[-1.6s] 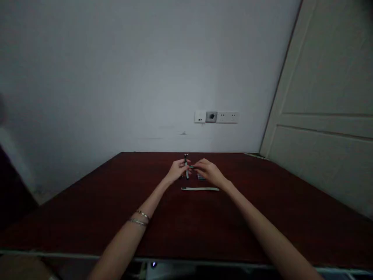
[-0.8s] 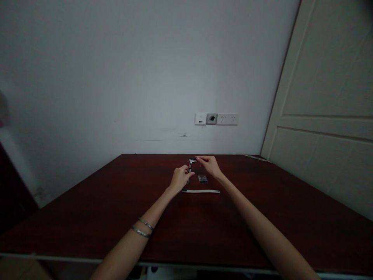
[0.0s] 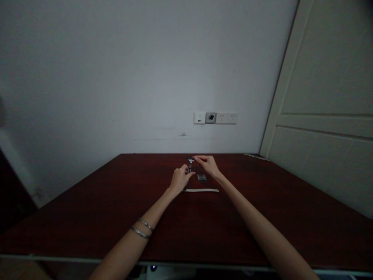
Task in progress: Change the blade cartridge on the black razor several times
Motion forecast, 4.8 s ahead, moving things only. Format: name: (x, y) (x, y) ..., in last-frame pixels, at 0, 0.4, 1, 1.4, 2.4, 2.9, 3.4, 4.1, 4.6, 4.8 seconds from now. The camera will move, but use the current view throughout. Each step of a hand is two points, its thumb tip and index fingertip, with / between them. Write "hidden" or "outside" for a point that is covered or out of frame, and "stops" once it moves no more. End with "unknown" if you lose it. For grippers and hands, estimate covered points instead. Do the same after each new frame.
black and silver razor: (189, 170) (190, 170) (189, 170) (189, 169) (184, 165) (189, 169) (190, 176) (190, 178) stops
razor blade cartridge: (191, 159) (191, 159) (191, 159) (191, 159) (183, 152) (188, 159) (189, 169) (187, 171) (187, 171) hidden
left hand: (194, 173)/(191, 172) (194, 173)/(192, 173) (194, 172)/(193, 170) (193, 171)/(192, 171) (185, 160)/(187, 163) (189, 167)/(187, 173) (181, 179)/(180, 179) (180, 179)/(180, 180) (179, 174)/(180, 176) (182, 172)/(184, 175)
right hand: (195, 158)/(192, 158) (194, 158)/(192, 159) (194, 159)/(192, 160) (195, 160)/(192, 162) (193, 167)/(192, 169) (189, 175)/(193, 180) (190, 182)/(193, 183) (187, 183)/(193, 184) (195, 171)/(196, 173) (194, 171)/(192, 171)

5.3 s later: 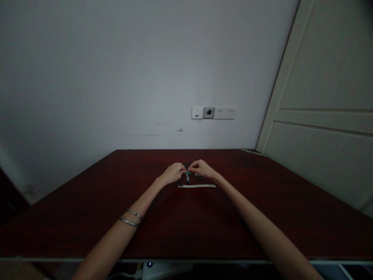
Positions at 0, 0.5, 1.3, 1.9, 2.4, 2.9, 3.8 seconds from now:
black and silver razor: (188, 176) (188, 176) (188, 176) (188, 176) (188, 176) (187, 174) (221, 161)
razor blade cartridge: hidden hidden hidden hidden hidden (184, 168) (218, 155)
razor blade cartridge: (188, 171) (195, 167) (199, 173) (199, 173) (199, 173) hidden hidden
left hand: (184, 171)/(186, 173) (189, 172)/(189, 168) (197, 177)/(199, 170) (198, 177)/(199, 170) (192, 165)/(194, 160) (171, 158)/(176, 157) (194, 175)/(195, 166)
right hand: (189, 170)/(188, 171) (197, 166)/(195, 168) (200, 171)/(199, 173) (200, 172)/(199, 172) (199, 167)/(197, 167) (184, 176)/(187, 172) (221, 163)/(222, 166)

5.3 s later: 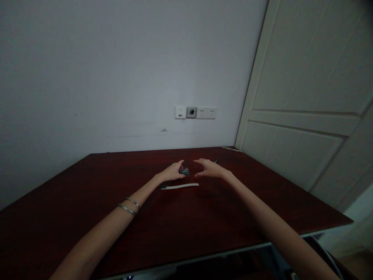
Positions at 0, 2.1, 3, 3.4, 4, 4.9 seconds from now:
white toothbrush: (181, 186) (187, 186) (191, 181) (213, 160) (234, 168) (237, 174)
clear cartridge case: (184, 171) (227, 169) stops
left hand: (185, 177)/(186, 162) (183, 187)/(185, 187) (186, 180)/(186, 182) (178, 165)/(180, 162) (162, 165)/(164, 163) (158, 174)/(160, 170)
right hand: (196, 177)/(193, 161) (223, 167)/(220, 163) (194, 183)/(196, 183) (218, 166)/(220, 169) (237, 173)/(241, 174) (197, 160)/(198, 161)

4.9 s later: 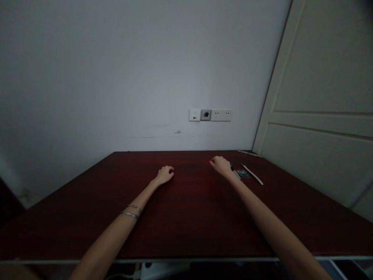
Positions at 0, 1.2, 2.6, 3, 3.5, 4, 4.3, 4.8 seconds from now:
black and silver razor: (236, 173) (236, 173) (235, 171) (232, 170) (197, 159) (188, 165) (175, 173) (177, 177)
razor blade cartridge: (230, 166) (230, 166) (230, 166) (227, 165) (193, 150) (184, 154) (175, 164) (178, 168)
left hand: (172, 173)/(174, 170) (176, 177)/(174, 172) (175, 176)/(174, 172) (175, 175)/(175, 171) (194, 161)/(194, 166) (188, 163)/(186, 168) (177, 171)/(174, 175) (179, 175)/(175, 178)
right hand: (211, 162)/(212, 163) (187, 176)/(185, 174) (238, 176)/(239, 175) (234, 174)/(236, 175) (201, 166)/(200, 166) (192, 168)/(193, 171) (217, 162)/(218, 167) (245, 168)/(248, 171)

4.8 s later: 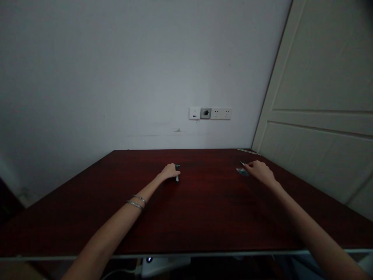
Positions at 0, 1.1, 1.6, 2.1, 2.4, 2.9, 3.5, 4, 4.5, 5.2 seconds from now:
white toothbrush: (244, 165) (250, 170) (245, 165) (197, 159) (193, 162) (189, 168) (188, 179) stops
left hand: (179, 173)/(176, 176) (178, 164)/(174, 169) (178, 157)/(177, 163) (196, 158)/(194, 164) (194, 158)/(192, 164) (189, 167)/(188, 169) (188, 174)/(187, 174) (190, 174)/(187, 172) (185, 165)/(182, 168) (194, 179)/(188, 177)
right hand: (244, 165)/(247, 168) (253, 175)/(256, 176) (246, 168)/(248, 169) (203, 167)/(203, 168) (198, 171)/(199, 173) (189, 177)/(192, 177) (201, 175)/(204, 178) (212, 178)/(212, 180) (242, 171)/(239, 164) (241, 172)/(241, 165)

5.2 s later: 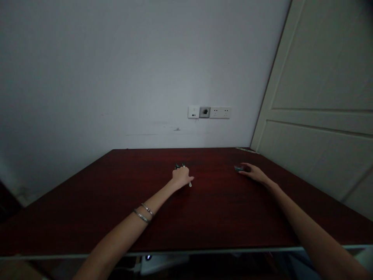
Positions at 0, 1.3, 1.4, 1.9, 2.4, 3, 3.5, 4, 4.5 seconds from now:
black and silver razor: (177, 167) (177, 167) (177, 167) (177, 167) (177, 167) (177, 167) (177, 167) (177, 167) (177, 175)
clear cartridge case: (240, 169) (193, 172) stops
left hand: (193, 178)/(186, 176) (161, 163)/(159, 165) (159, 164)/(157, 165) (161, 167)/(156, 166) (161, 159)/(160, 160) (165, 156)/(165, 157) (174, 162)/(175, 162) (180, 172)/(176, 173) (180, 175)/(175, 173)
right hand: (240, 171)/(240, 164) (195, 174)/(195, 162) (199, 169)/(199, 161) (209, 167)/(208, 163) (317, 252)/(307, 245) outside/(306, 274) (244, 171)/(240, 173) (204, 167)/(203, 167) (205, 168)/(202, 167)

